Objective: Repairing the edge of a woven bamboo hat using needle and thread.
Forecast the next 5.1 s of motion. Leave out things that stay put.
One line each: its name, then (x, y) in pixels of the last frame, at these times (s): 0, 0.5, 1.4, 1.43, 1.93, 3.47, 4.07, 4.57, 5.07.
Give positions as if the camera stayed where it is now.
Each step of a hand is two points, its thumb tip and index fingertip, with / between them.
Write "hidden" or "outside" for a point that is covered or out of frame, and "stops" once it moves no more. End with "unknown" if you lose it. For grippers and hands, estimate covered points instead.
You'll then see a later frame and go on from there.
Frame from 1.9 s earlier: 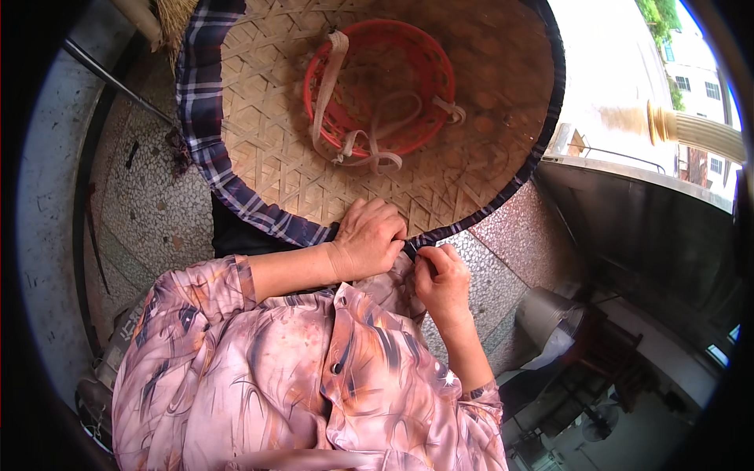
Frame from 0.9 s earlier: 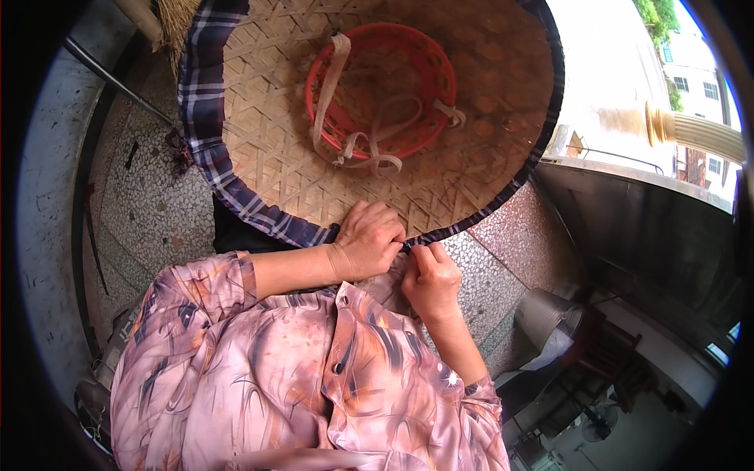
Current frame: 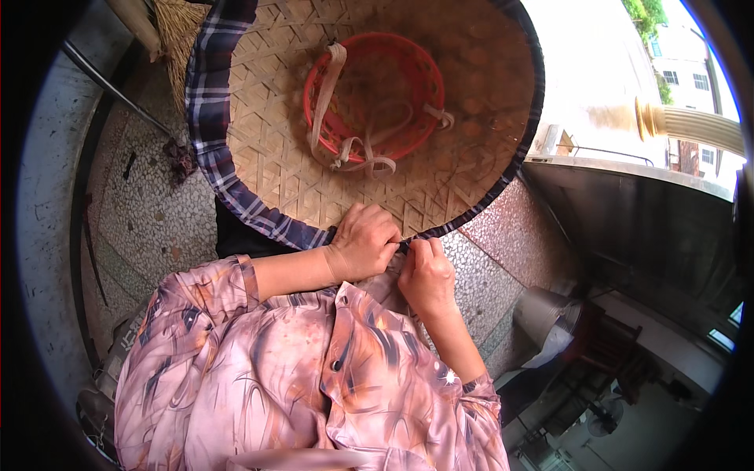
woven bamboo hat with plaid trim: (369, 104) (372, 102) (376, 102) (375, 102) (359, 113) (356, 138) (363, 144) (375, 140) (372, 145)
left hand: (393, 245)/(391, 243) (397, 243)/(395, 243) (391, 248)/(394, 247) (391, 248)/(393, 248) (366, 249)/(366, 243) (352, 266)/(360, 258) (392, 277)/(388, 270) (393, 271)/(390, 270) (398, 276)/(395, 272)
right hand: (412, 255)/(412, 248) (419, 260)/(420, 254) (414, 254)/(416, 255) (413, 252)/(415, 253) (394, 257)/(396, 243) (378, 262)/(385, 252) outside/(570, 464) unknown

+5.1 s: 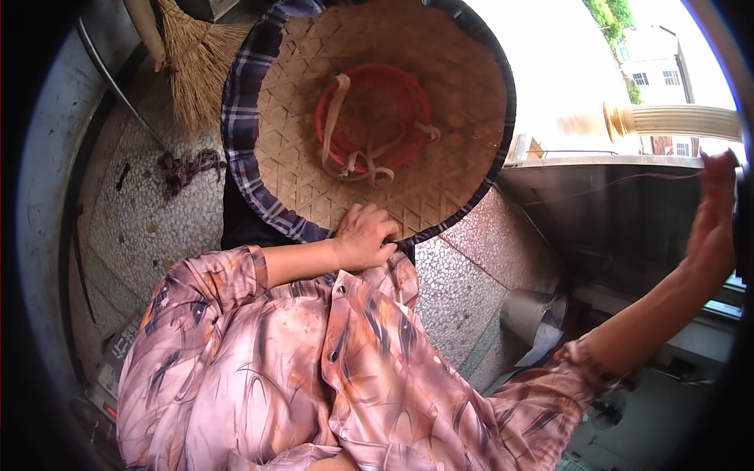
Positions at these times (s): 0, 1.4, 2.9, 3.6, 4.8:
left hand: (391, 246)/(389, 242) (390, 221)/(385, 221) (393, 226)/(398, 220) (391, 228)/(398, 224) (381, 237)/(393, 234)

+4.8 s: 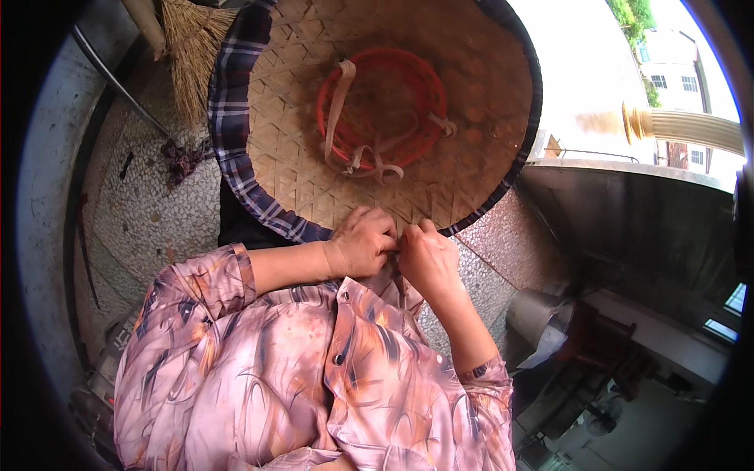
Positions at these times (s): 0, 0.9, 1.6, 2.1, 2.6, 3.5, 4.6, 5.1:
woven bamboo hat with plaid trim: (378, 115) (360, 115) (370, 122) (373, 123) (371, 123) (383, 132) (385, 138) (387, 140)
left hand: (382, 254)/(395, 250) (351, 248)/(362, 245) (385, 256)/(385, 251) (384, 256)/(384, 252) (380, 257)/(381, 251) (366, 262)/(372, 252) (367, 269)/(372, 260) (361, 268)/(371, 258)
right hand: (407, 246)/(412, 242) (383, 251)/(391, 245) (478, 122)/(446, 106) unknown

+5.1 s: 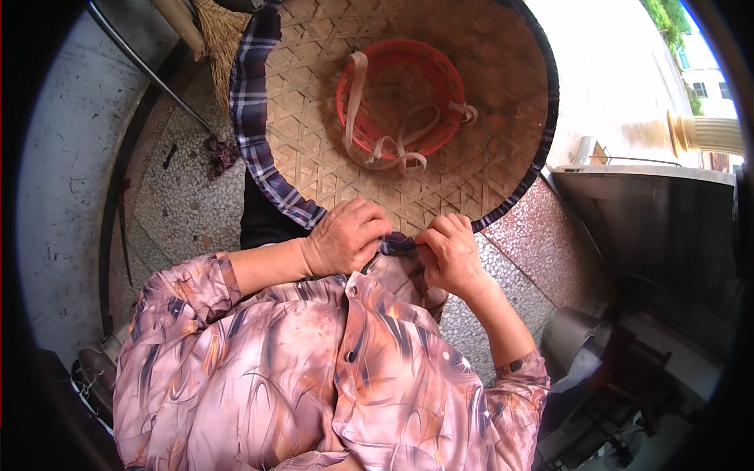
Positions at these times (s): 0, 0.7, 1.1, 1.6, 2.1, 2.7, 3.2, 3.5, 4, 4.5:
woven bamboo hat with plaid trim: (397, 106) (393, 105) (399, 98) (390, 97) (389, 95) (389, 92) (387, 91) (387, 92) (390, 91) (383, 91)
sewing needle with thread: hidden hidden hidden (485, 223) (425, 227) (422, 219) (418, 219) (421, 220) (428, 223) hidden
left hand: (377, 245)/(387, 232) (397, 249)/(395, 241) (400, 236)/(401, 228) (405, 233)/(407, 224) (411, 227)/(405, 224) (409, 218)/(403, 215) (401, 216)/(400, 211) (399, 216)/(405, 210) (398, 215)/(411, 213) (385, 224)/(400, 219)
right hand: (427, 250)/(424, 244) (423, 252)/(421, 246) (423, 241)/(420, 232) (497, 234)/(510, 211) (435, 238)/(434, 233) (430, 226)/(428, 225) (425, 227)/(423, 222) (429, 228)/(429, 221) (435, 230)/(436, 227) (417, 213)/(420, 211)

